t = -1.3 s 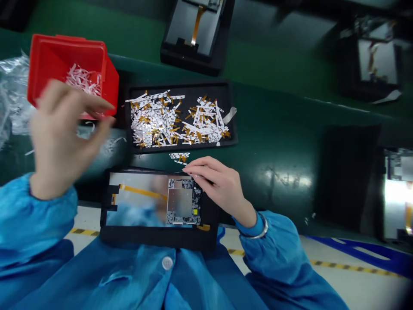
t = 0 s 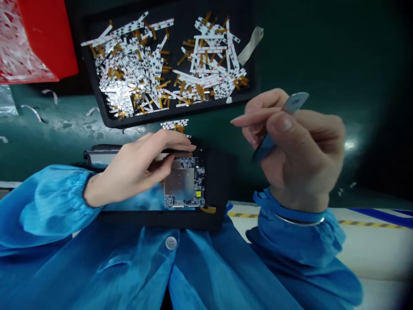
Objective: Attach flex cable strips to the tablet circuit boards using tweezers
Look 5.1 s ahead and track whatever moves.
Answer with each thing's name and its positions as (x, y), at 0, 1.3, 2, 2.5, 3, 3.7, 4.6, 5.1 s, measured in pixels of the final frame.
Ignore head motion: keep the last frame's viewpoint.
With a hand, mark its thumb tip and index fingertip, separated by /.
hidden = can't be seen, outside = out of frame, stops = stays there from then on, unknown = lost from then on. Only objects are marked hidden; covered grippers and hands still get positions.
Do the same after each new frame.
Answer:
metal tweezers: (279, 126) (240, 126) (240, 238) (217, 231) (210, 238) (209, 225) (219, 235) (205, 231)
tablet assembly on black foam pad: (158, 185) (158, 185) (147, 174) (146, 174) (147, 175) (145, 173) stops
left hand: (172, 158)/(190, 146) (174, 176)/(190, 166) (196, 207)/(195, 194) (199, 197)/(192, 196) (197, 198)/(193, 197) stops
right hand: (257, 115)/(234, 128) (208, 138)/(234, 127) (223, 227)/(215, 214) (204, 213)/(205, 213) (198, 213)/(193, 214) (199, 207)/(192, 210) (198, 208)/(196, 211) (196, 209)/(195, 208)

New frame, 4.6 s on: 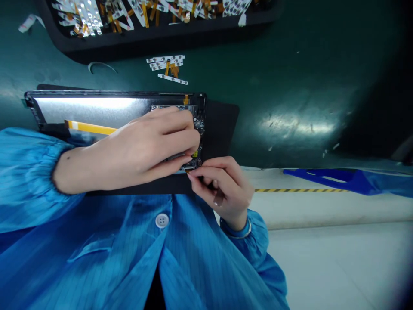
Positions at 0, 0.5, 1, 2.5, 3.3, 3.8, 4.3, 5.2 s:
metal tweezers: (217, 196) (201, 194) (200, 196) (202, 190) (318, 131) hidden hidden hidden
tablet assembly on black foam pad: (126, 136) (124, 135) (124, 135) (123, 129) (135, 140) (156, 89) hidden hidden
right hand: (192, 173)/(191, 175) (190, 175)/(190, 172) (191, 175)/(190, 173) (195, 170)/(190, 170) (329, 105)/(318, 86) unknown

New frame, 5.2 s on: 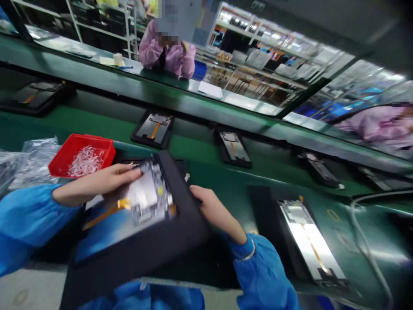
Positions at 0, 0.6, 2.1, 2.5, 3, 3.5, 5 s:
metal tweezers: hidden hidden (168, 219) (174, 215) (181, 211) (188, 206) (183, 210)
tablet assembly on black foam pad: (132, 220) (115, 261) (124, 253) stops
white and orange flex cable strip: hidden (154, 190) (155, 215) (156, 222) (153, 222) (161, 221) (161, 225)
left hand: (146, 175)/(140, 180) (144, 227)/(147, 223) (102, 152)/(89, 160) (129, 193)/(133, 191) (140, 220)/(152, 220) (146, 223)/(159, 220) (146, 239)/(157, 230)
right hand: (180, 202)/(179, 204) (153, 195)/(155, 196) (161, 214)/(156, 215) (165, 224)/(155, 224) (163, 228)/(155, 223) (180, 209)/(175, 215) (171, 214)/(184, 210)

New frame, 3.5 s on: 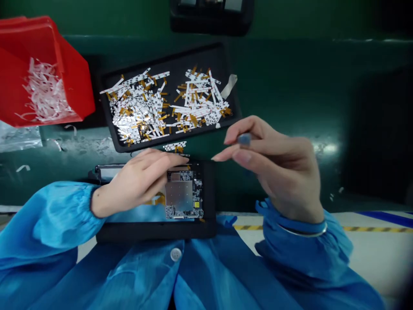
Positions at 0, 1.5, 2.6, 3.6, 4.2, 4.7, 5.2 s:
metal tweezers: (245, 140) (225, 147) (273, 218) (208, 252) (209, 254) (208, 253) (205, 252)
tablet assembly on black foam pad: (155, 198) (155, 198) (155, 198) (150, 193) (147, 191) stops
left hand: (167, 172)/(184, 165) (173, 188)/(185, 177) (186, 200)/(194, 186) (182, 196)/(180, 190) stops
right hand: (225, 149)/(214, 160) (205, 156)/(226, 145) (238, 209)/(240, 217) (199, 226)/(193, 229) (201, 232)/(192, 228) (197, 226)/(195, 225) (196, 225)/(194, 224)

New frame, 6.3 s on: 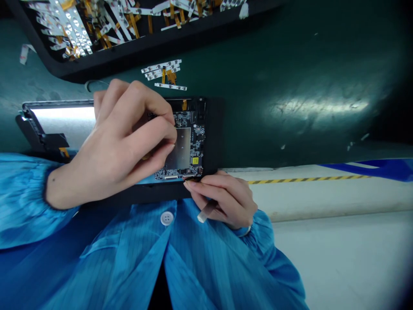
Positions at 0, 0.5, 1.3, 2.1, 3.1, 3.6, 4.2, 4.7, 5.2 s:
metal tweezers: (208, 210) (199, 198) (216, 189) (379, 86) hidden hidden hidden hidden hidden
right hand: (190, 182)/(191, 185) (192, 179)/(188, 183) (192, 174)/(206, 176) outside/(401, 26) unknown

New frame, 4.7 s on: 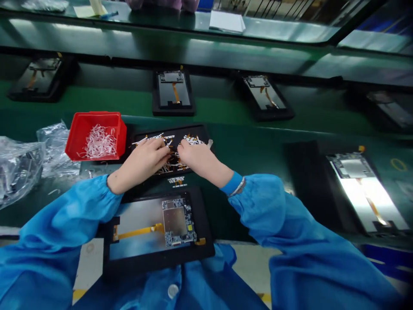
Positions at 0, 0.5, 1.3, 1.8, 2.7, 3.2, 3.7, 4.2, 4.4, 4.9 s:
metal tweezers: hidden hidden (200, 176) (196, 192) (197, 194) (196, 194) (196, 194) (193, 183) (190, 184) (205, 182)
white and orange flex cable strip: hidden (181, 158) (177, 179) (177, 188) (173, 188) (173, 188) (173, 192) (176, 192) (176, 192) (183, 194)
left hand: (169, 157)/(168, 158) (180, 167)/(175, 174) (168, 186)/(171, 195) unknown
right hand: (185, 153)/(181, 155) (188, 165)/(186, 166) (184, 180)/(175, 180) (183, 192)/(180, 195) (185, 194)/(179, 195) (185, 194)/(178, 196) (183, 196)/(176, 198) (181, 192)/(178, 193) (180, 194)/(180, 194) (199, 171)/(200, 183)

